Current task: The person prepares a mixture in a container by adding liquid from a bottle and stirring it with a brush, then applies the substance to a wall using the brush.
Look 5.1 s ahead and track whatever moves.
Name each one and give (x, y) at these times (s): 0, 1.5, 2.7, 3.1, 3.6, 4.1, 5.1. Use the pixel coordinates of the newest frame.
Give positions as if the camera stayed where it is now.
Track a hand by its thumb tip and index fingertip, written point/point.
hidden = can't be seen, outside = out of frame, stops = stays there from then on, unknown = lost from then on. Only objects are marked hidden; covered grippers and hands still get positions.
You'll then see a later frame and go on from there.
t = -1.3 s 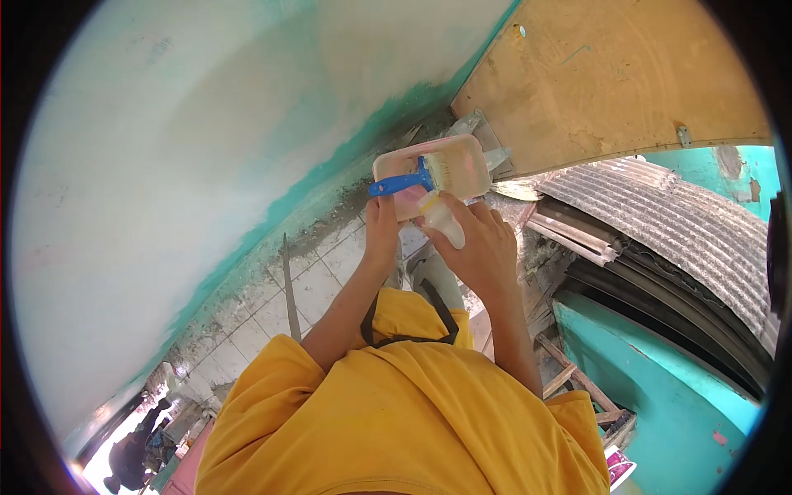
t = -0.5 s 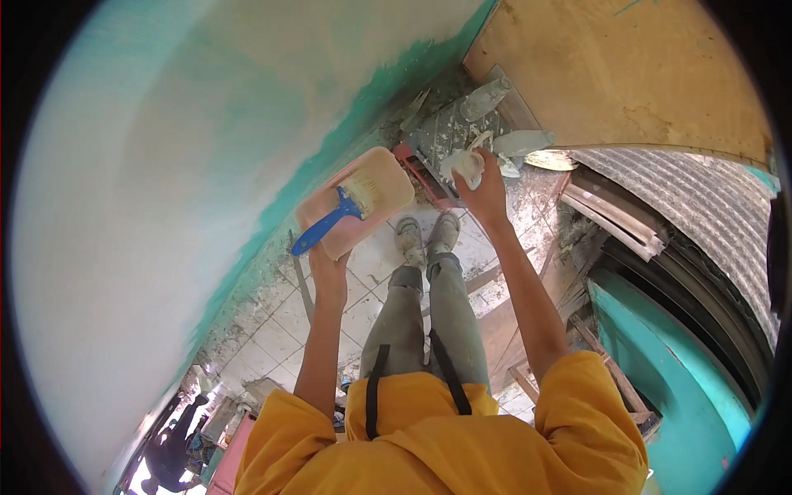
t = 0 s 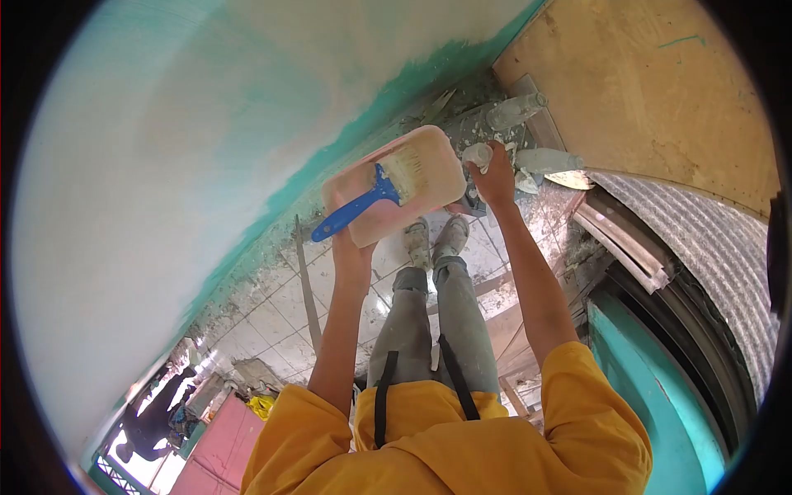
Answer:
pink rectangular plastic container: (395, 186) (347, 304) (200, 314) (202, 317) (204, 310) (211, 305) (196, 308)
blue-handled paintbrush: (375, 194) (383, 393) (178, 363) (186, 375) (204, 366) (188, 355) (162, 354)
left hand: (336, 209)/(346, 192) (265, 363)/(299, 294) (166, 335)/(191, 297) (166, 336)/(192, 295) (166, 329)/(194, 289) (172, 324)/(200, 286) (163, 327)/(189, 289)
right hand: (470, 163)/(490, 141) (375, 393)/(392, 375) (165, 363)/(184, 356) (164, 367)/(189, 362) (179, 356)/(208, 356) (167, 348)/(194, 348) (145, 346)/(157, 342)

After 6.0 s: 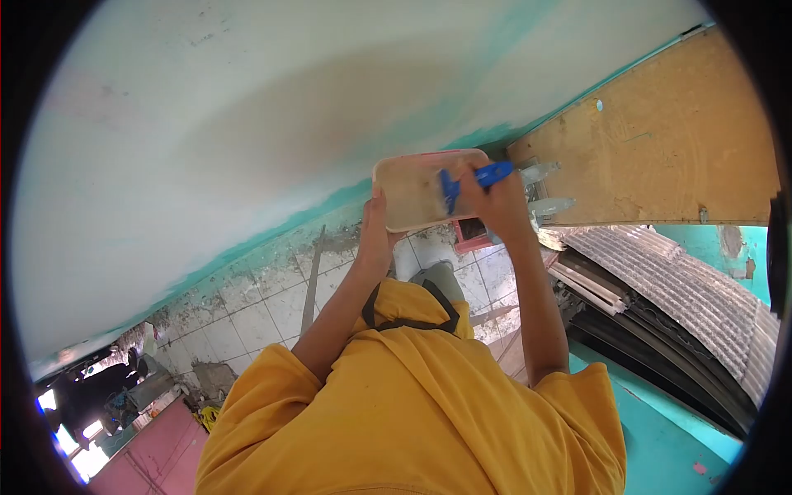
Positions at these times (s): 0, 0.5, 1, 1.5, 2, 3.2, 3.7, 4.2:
blue-handled paintbrush: (465, 184) (446, 190) (474, 187) (464, 194) (476, 189) (478, 199) (466, 195) (456, 192)
left hand: (372, 190)/(394, 182) (372, 189)/(395, 182) (371, 191)/(394, 184) (368, 198)/(390, 189) (357, 197)/(380, 186) (372, 208)/(395, 195) (374, 207)/(396, 192) (377, 204)/(398, 191)
right hand: (453, 177)/(456, 175) (450, 178)/(454, 171) (478, 171)/(477, 184) (471, 177)/(473, 188) (478, 168)/(480, 178) (479, 183)/(479, 191) (469, 180)/(468, 188) (464, 176)/(465, 187)

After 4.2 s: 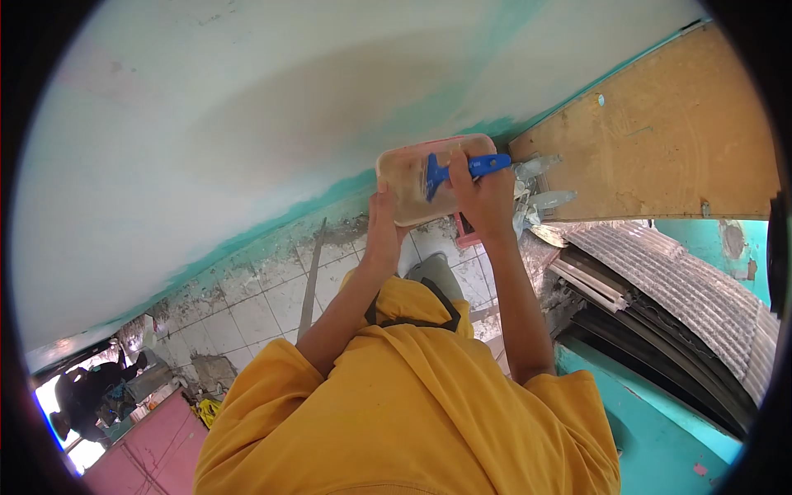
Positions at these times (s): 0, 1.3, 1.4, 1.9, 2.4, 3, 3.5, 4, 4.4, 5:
pink rectangular plastic container: (434, 179) (427, 173) (422, 171) (423, 172) (423, 170) (423, 168) (419, 164) (425, 165) (436, 172) (433, 178)
blue-handled paintbrush: (454, 171) (449, 169) (462, 161) (443, 163) (436, 172) (462, 165) (471, 144) (497, 148) (484, 165) (468, 168)
right hand: (462, 154)/(463, 166) (457, 149)/(459, 157) (460, 144)/(464, 152) (445, 147)/(452, 154) (441, 148)/(444, 155) (459, 141)/(467, 152) (467, 129)/(474, 146) (494, 129)/(502, 148) (484, 147)/(483, 159) (461, 152)/(467, 161)

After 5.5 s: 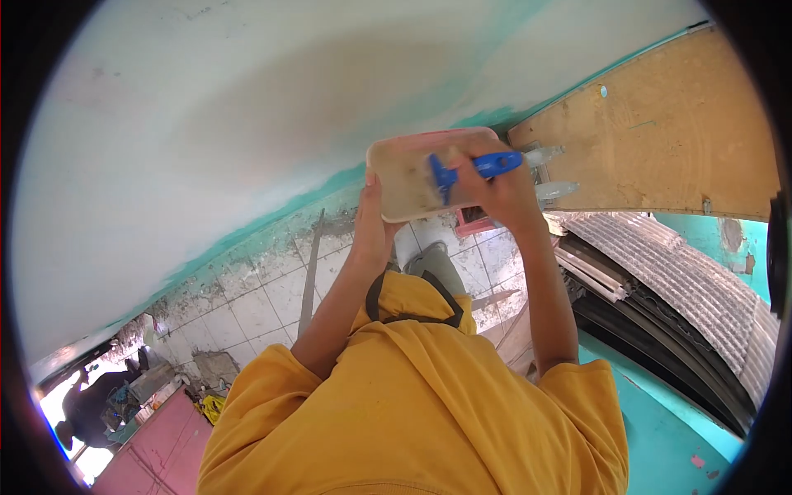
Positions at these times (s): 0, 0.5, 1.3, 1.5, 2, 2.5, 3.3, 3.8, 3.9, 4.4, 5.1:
blue-handled paintbrush: (463, 172) (483, 161) (477, 164) (472, 161) (456, 169) (486, 159) (509, 171) (495, 180) (507, 171) (485, 172) (483, 168)
right hand: (456, 158)/(458, 152) (484, 141)/(484, 156) (483, 140)/(483, 149) (474, 143)/(477, 147) (459, 156)/(464, 155) (474, 150)/(480, 149) (509, 157)/(514, 171) (496, 160)/(501, 177) (503, 157)/(505, 172) (489, 150)/(487, 163) (478, 153)/(482, 158)

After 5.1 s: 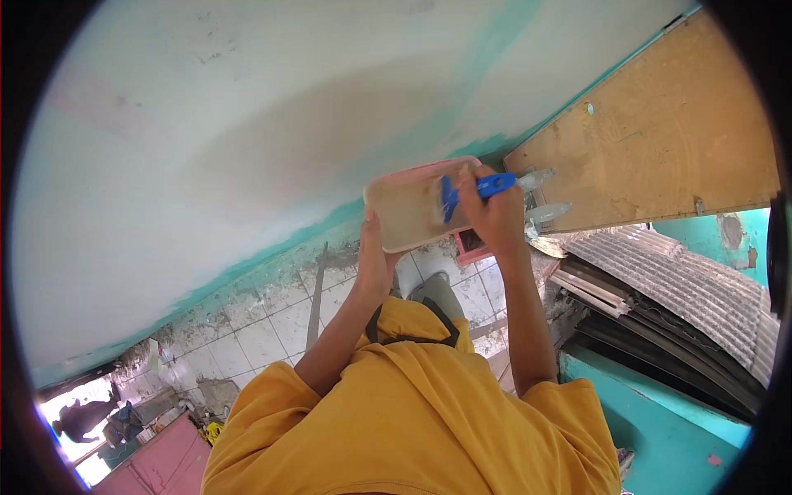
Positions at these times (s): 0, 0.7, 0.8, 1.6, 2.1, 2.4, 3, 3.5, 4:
pink rectangular plastic container: (422, 204) (421, 200) (419, 202) (415, 196) (424, 196) (427, 195) (429, 195) (414, 192) (417, 184)
blue-handled paintbrush: (465, 193) (432, 202) (455, 185) (484, 182) (464, 187) (465, 179) (461, 183) (504, 174) (522, 159)
left hand: (364, 209)/(391, 197) (365, 205)/(391, 192) (366, 204)/(388, 191) (354, 206)/(385, 190) (363, 203)/(391, 187) (368, 202)/(395, 187) (372, 204)/(396, 189) (354, 197)/(382, 185) (352, 195)/(374, 183)
right hand: (459, 180)/(464, 184) (438, 188)/(440, 183) (439, 179)/(440, 173) (475, 171)/(480, 173) (468, 167)/(472, 178) (466, 164)/(472, 172) (458, 168)/(464, 174) (516, 151)/(504, 166) (532, 142)/(524, 155)

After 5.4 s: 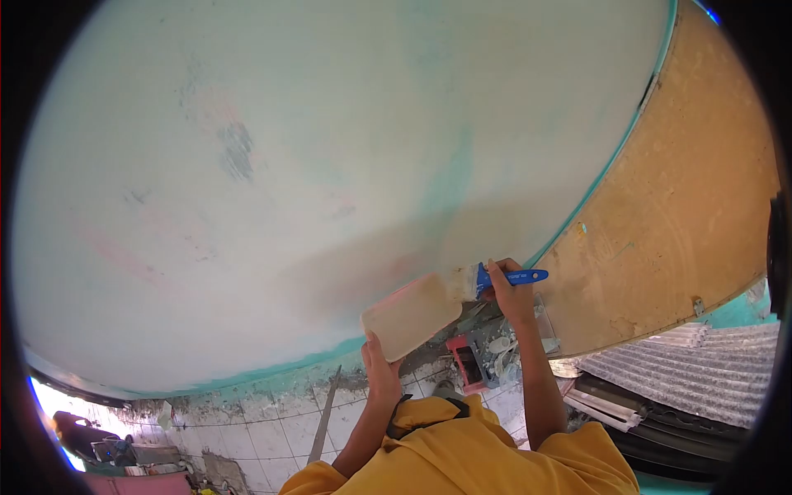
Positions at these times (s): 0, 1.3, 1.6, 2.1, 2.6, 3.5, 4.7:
pink rectangular plastic container: (412, 317) (339, 336) (346, 340) (355, 348) (355, 353) (344, 358) (343, 360)
blue-handled paintbrush: (494, 280) (511, 128) (477, 234) (503, 119) (469, 228) (454, 160) (443, 278)
left hand: (365, 336)/(377, 324) (288, 336)/(315, 327) (293, 344)/(318, 335) (312, 353)/(334, 343) (314, 361)/(335, 351) (306, 370)/(325, 356) (300, 372)/(320, 358)
right hand: (491, 265)/(489, 273) (517, 110)/(517, 113) (484, 225)/(485, 228) (505, 100)/(506, 109) (472, 211)/(476, 218) (459, 139)/(467, 150) (445, 264)/(449, 268)

